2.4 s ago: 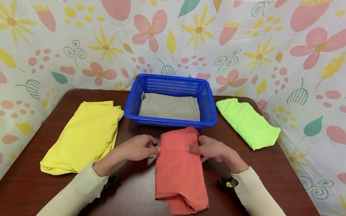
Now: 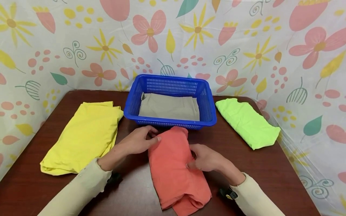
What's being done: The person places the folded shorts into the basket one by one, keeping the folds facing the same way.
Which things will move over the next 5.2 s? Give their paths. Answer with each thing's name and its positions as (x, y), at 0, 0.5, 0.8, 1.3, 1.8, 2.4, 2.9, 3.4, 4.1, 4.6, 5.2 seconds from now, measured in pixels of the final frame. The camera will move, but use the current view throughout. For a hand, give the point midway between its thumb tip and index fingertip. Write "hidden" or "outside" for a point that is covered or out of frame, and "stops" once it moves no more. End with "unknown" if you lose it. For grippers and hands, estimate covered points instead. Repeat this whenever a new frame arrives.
coral red folded shorts: (175, 167) (176, 164) (175, 160) (176, 160) (177, 161) (174, 160) (173, 161) (173, 162) (174, 162) stops
left hand: (164, 136) (158, 137) (159, 144) (161, 148) (161, 151) (159, 153) (160, 153) (160, 152) (160, 153) stops
right hand: (192, 161) (189, 151) (187, 144) (202, 143) (214, 157) (203, 151) (200, 148) (197, 154) (196, 155) (197, 160) (198, 158)

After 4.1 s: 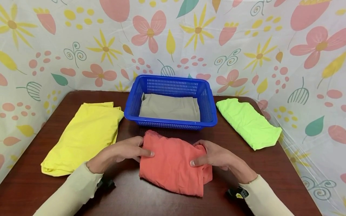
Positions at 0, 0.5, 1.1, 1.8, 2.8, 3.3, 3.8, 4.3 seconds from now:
coral red folded shorts: (174, 163) (174, 166) (175, 165) (175, 165) (177, 155) (178, 144) (180, 132) (181, 122)
left hand: (160, 154) (161, 155) (161, 156) (160, 158) (160, 148) (161, 138) (165, 127) (166, 116)
right hand: (197, 156) (197, 161) (199, 159) (200, 157) (202, 145) (204, 132) (207, 120) (208, 109)

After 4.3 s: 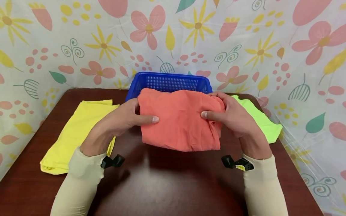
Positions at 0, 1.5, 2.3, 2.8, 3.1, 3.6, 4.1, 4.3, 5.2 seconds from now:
coral red folded shorts: (181, 120) (181, 95) (177, 90) (176, 93) (175, 95) (174, 98) (173, 102) stops
left hand: (166, 114) (163, 84) (161, 82) (161, 84) (161, 85) (162, 88) (162, 96) (160, 97) (156, 98)
right hand: (208, 107) (213, 82) (207, 78) (205, 78) (197, 87) (197, 89) (201, 87) (195, 93) (194, 99)

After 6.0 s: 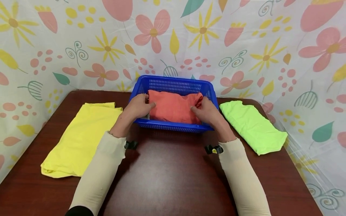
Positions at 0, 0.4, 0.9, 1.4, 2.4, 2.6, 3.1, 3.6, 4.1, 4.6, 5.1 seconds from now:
neon green folded shorts: (252, 127) (252, 127) (252, 127) (252, 127) (252, 127) (252, 127) (252, 127) (247, 130) (236, 140) (219, 151) (201, 160)
left hand: (158, 100) (159, 102) (156, 102) (153, 109) (156, 133) (160, 138) (159, 144) (162, 148) stops
right hand: (201, 105) (202, 105) (204, 101) (212, 101) (254, 110) (257, 113) (256, 118) (252, 122) (246, 135) (236, 157) (213, 170)

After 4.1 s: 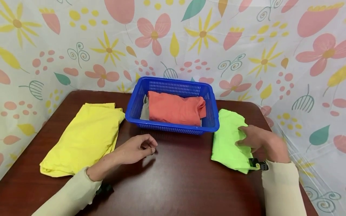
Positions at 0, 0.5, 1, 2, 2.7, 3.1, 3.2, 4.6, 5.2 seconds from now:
neon green folded shorts: (234, 140) (216, 152) (199, 160) (181, 165) (182, 166) (182, 166) (182, 166) (179, 171) (179, 172)
left hand: (160, 149) (161, 150) (160, 149) (159, 147) (158, 142) (158, 140) (158, 141) (158, 148) (161, 152)
right hand: (244, 137) (234, 158) (211, 171) (194, 172) (215, 152) (214, 150) (213, 151) (205, 152) (205, 152)

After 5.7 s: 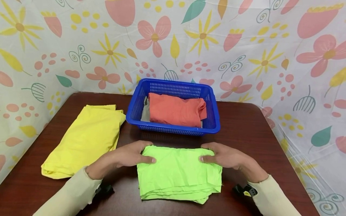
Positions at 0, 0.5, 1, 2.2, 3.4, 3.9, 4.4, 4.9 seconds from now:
neon green folded shorts: (180, 173) (180, 172) (181, 170) (181, 164) (181, 157) (182, 154) (183, 150) (182, 145)
left hand: (160, 152) (163, 153) (163, 149) (163, 142) (163, 135) (165, 133) (165, 128) (165, 125)
right hand: (206, 152) (207, 151) (206, 155) (208, 148) (208, 142) (209, 138) (211, 133) (212, 130)

